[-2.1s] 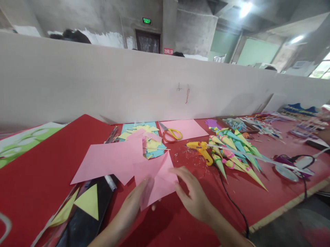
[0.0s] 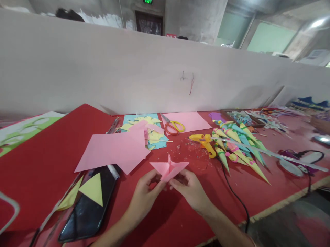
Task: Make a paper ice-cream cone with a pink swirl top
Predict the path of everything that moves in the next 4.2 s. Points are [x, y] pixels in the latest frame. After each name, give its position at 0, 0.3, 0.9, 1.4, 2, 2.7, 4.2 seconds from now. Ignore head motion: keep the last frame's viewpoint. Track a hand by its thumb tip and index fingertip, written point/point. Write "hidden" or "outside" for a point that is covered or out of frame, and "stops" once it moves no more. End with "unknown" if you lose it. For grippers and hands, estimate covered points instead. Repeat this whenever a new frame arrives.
pink paper square folded into a triangle: [169, 169] [168, 171] [168, 176] [167, 183] [164, 179] [163, 177] [174, 178]
left hand: [166, 180]/[168, 183] [166, 181]/[165, 185] [165, 186]/[170, 184] [170, 185]/[174, 186] [167, 180]/[169, 181] [166, 179]/[162, 189] [166, 178]/[166, 184]
right hand: [169, 179]/[167, 177] [169, 180]/[167, 182] [170, 183]/[167, 182] [166, 191]/[159, 183] [175, 178]/[176, 167] [176, 174]/[171, 186] [177, 175]/[183, 185]

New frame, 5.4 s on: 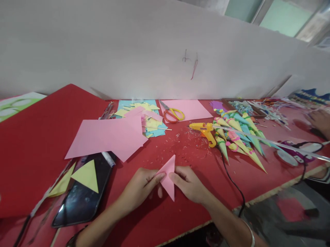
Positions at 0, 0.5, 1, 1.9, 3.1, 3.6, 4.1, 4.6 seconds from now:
pink paper square folded into a triangle: [168, 176] [169, 175] [161, 166] [158, 167] [162, 168] [164, 165] [163, 164] [163, 167]
left hand: [165, 174]/[161, 197] [164, 173]/[164, 200] [156, 166]/[154, 194] [157, 165]/[151, 179] [154, 167]/[151, 180] [163, 170]/[154, 186] [160, 168]/[155, 188] [161, 167]/[153, 182]
right hand: [169, 174]/[172, 186] [167, 173]/[168, 190] [163, 176]/[171, 186] [160, 182]/[158, 153] [161, 170]/[159, 171] [164, 164]/[166, 161] [168, 161]/[164, 146] [167, 163]/[162, 157]

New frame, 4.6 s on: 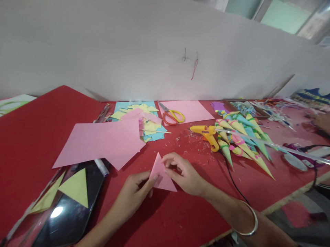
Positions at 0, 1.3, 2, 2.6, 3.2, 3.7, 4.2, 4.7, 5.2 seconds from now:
pink paper square folded into a triangle: [161, 176] [164, 171] [164, 178] [167, 178] [161, 169] [160, 167] [162, 168] [161, 168] [159, 166]
left hand: [159, 176]/[150, 194] [163, 179]/[163, 198] [166, 183]/[160, 203] [165, 182]/[158, 205] [158, 174]/[157, 191] [159, 177]/[156, 200] [161, 180]/[157, 202] [161, 181]/[153, 202] [157, 177]/[146, 199]
right hand: [166, 171]/[161, 164] [159, 178]/[161, 181] [162, 174]/[162, 177] [165, 165]/[164, 178] [161, 175]/[160, 187] [165, 167]/[171, 179] [162, 178]/[169, 185] [162, 174]/[170, 184] [165, 169]/[164, 179]

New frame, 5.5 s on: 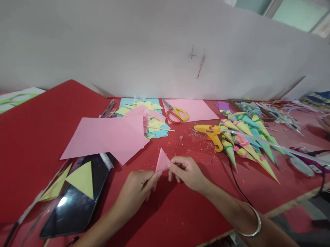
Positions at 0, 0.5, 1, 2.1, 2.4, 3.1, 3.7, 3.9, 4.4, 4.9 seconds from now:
pink paper square folded into a triangle: [162, 161] [172, 138] stops
small pink rectangular paper sheet: [128, 150] [128, 150] [130, 147] [177, 188] [173, 186] [170, 187] [170, 185] [169, 185] [169, 184] [169, 181]
left hand: [160, 173]/[152, 194] [137, 163]/[138, 150] [116, 154]/[121, 154] [164, 201]/[170, 169] [165, 198]/[167, 167] [168, 193]/[166, 165] [169, 196]/[165, 164] [170, 201]/[165, 164] [169, 205]/[165, 173] [165, 208]/[171, 189]
right hand: [167, 165]/[171, 175] [179, 147]/[174, 142] [175, 154]/[169, 152] [193, 200]/[188, 204] [178, 189]/[181, 191] [167, 176]/[173, 177] [168, 172]/[173, 175] [168, 172]/[173, 175] [168, 171]/[172, 174] [168, 169]/[171, 173]

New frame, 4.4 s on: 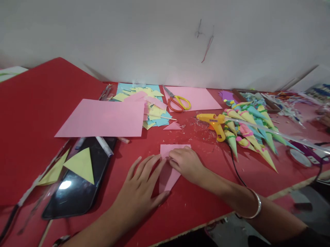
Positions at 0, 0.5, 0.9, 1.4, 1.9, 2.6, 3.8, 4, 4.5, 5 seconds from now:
small pink rectangular paper sheet: [169, 172] [169, 169] [169, 170] [169, 172] [169, 172] [169, 171] [171, 166] [172, 166] [172, 166] [174, 166]
left hand: [168, 191]/[165, 160] [165, 193]/[171, 176] [165, 198]/[171, 174] [161, 201]/[172, 173] [157, 204]/[174, 190] [159, 218]/[167, 217] [161, 200]/[167, 167] [161, 200]/[168, 166] [157, 200]/[168, 166] [164, 198]/[171, 166]
right hand: [168, 159]/[172, 162] [168, 158]/[171, 161] [168, 157]/[170, 161] [168, 157]/[172, 161] [169, 156]/[171, 160] [168, 156]/[171, 159] [177, 211]/[167, 200] [186, 190]/[177, 180] [200, 160]/[194, 155] [188, 162]/[178, 152]

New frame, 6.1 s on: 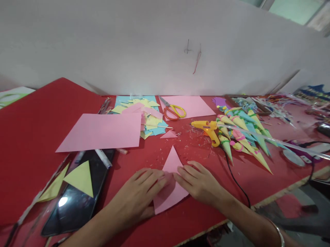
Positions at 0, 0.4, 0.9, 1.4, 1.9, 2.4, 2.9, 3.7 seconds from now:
small pink rectangular paper sheet: [171, 184] [173, 179] [172, 171] [173, 168] [170, 171] [170, 171] [172, 170] [171, 182]
left hand: [152, 194]/[171, 180] [158, 193]/[168, 186] [162, 183]/[157, 187] [153, 186]/[171, 183] [131, 195]/[155, 188] [129, 195]/[155, 189] [127, 196]/[154, 191] [148, 190]/[164, 185]
right hand: [183, 181]/[173, 176] [184, 186]/[176, 184] [175, 177]/[181, 177] [175, 177]/[179, 174] [178, 176]/[170, 164] [190, 182]/[175, 183] [206, 183]/[190, 179] [187, 186]/[180, 190]

